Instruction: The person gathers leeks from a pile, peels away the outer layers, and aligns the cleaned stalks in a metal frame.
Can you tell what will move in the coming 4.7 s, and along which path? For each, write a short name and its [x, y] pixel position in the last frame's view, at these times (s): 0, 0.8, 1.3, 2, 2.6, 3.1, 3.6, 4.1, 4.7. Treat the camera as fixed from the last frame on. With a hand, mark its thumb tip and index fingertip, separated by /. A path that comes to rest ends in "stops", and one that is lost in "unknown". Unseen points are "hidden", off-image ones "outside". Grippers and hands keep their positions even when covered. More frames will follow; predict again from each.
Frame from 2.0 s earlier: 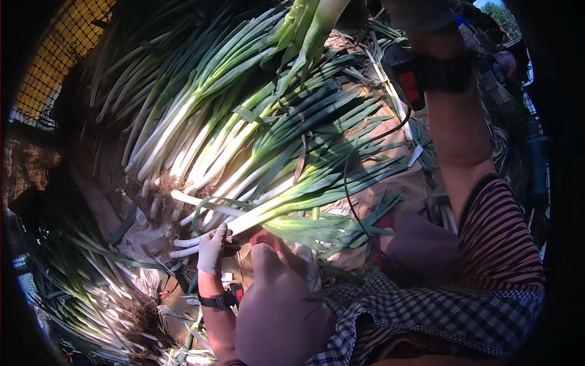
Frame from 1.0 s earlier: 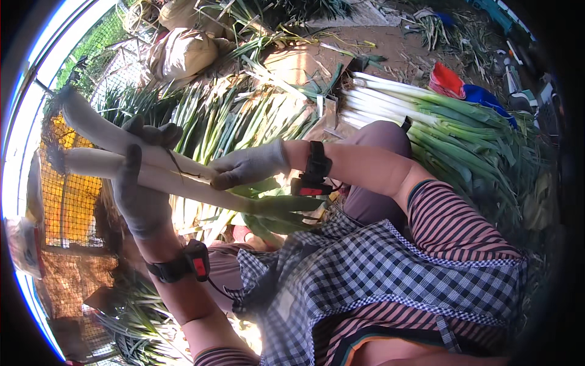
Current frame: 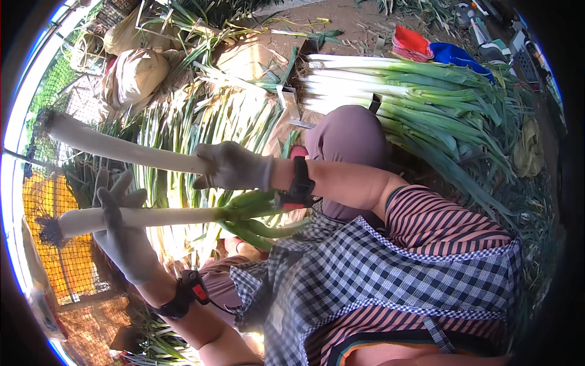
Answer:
pair of thick leeks: [201, 192] [187, 205] [183, 277] [197, 277] [196, 279] [208, 267] [218, 269] [199, 214] [437, 59]
left hand: [104, 191]/[108, 174] [53, 246]/[59, 229] [146, 365]/[143, 359] outside [149, 364]/[138, 350] [135, 353]/[119, 337] [108, 256]/[89, 248] [108, 205]/[83, 193] [279, 38]/[298, 44]
right hand: [195, 188]/[198, 168] [203, 180]/[202, 156] [238, 328]/[189, 308] [214, 339]/[164, 308] [155, 361]/[116, 326] [200, 254]/[176, 216] [228, 286]/[201, 254] [203, 243]/[189, 213] [481, 73]/[482, 57]

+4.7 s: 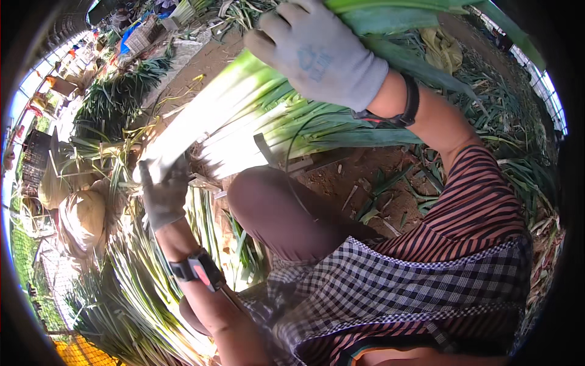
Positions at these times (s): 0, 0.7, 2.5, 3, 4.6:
pair of thick leeks: [249, 75] [293, 150] [287, 164] [289, 160] [283, 160]
left hand: [142, 161]/[159, 152] [198, 190]/[208, 178] [256, 179]/[255, 168] [262, 174]/[248, 166] [253, 174]/[240, 169]
right hand: [278, 51]/[263, 36] [321, 152]/[306, 132] [329, 211]/[320, 201] [404, 145]/[384, 141] [390, 184]/[391, 183]

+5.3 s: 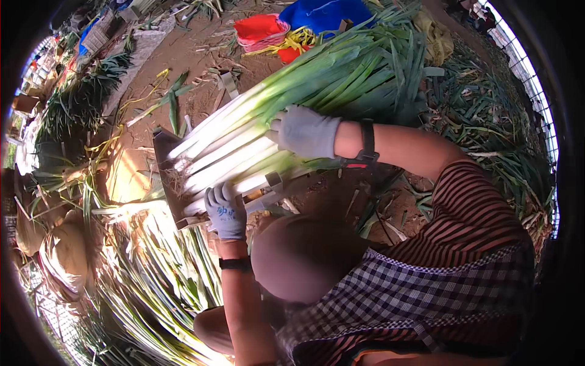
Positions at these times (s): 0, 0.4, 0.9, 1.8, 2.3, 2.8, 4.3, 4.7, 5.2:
pair of slender leeks: hidden hidden hidden hidden hidden hidden [232, 350] [240, 339] outside
single peeled leek: [251, 117] [251, 117] [251, 117] [262, 98] [274, 117] [267, 116] hidden hidden hidden
left hand: [234, 195]/[227, 183] [238, 194]/[224, 184] [232, 173]/[229, 178] [235, 167]/[229, 166] [234, 168]/[229, 166] [207, 160]/[198, 147] [268, 353]/[270, 347] [257, 355]/[254, 347] outside
right hand: [285, 143]/[281, 138] [290, 155]/[288, 144] [278, 124]/[273, 121] [275, 102]/[268, 79] [291, 126]/[286, 107] [283, 117]/[282, 105] [224, 327]/[217, 320] [242, 323]/[236, 323] outside

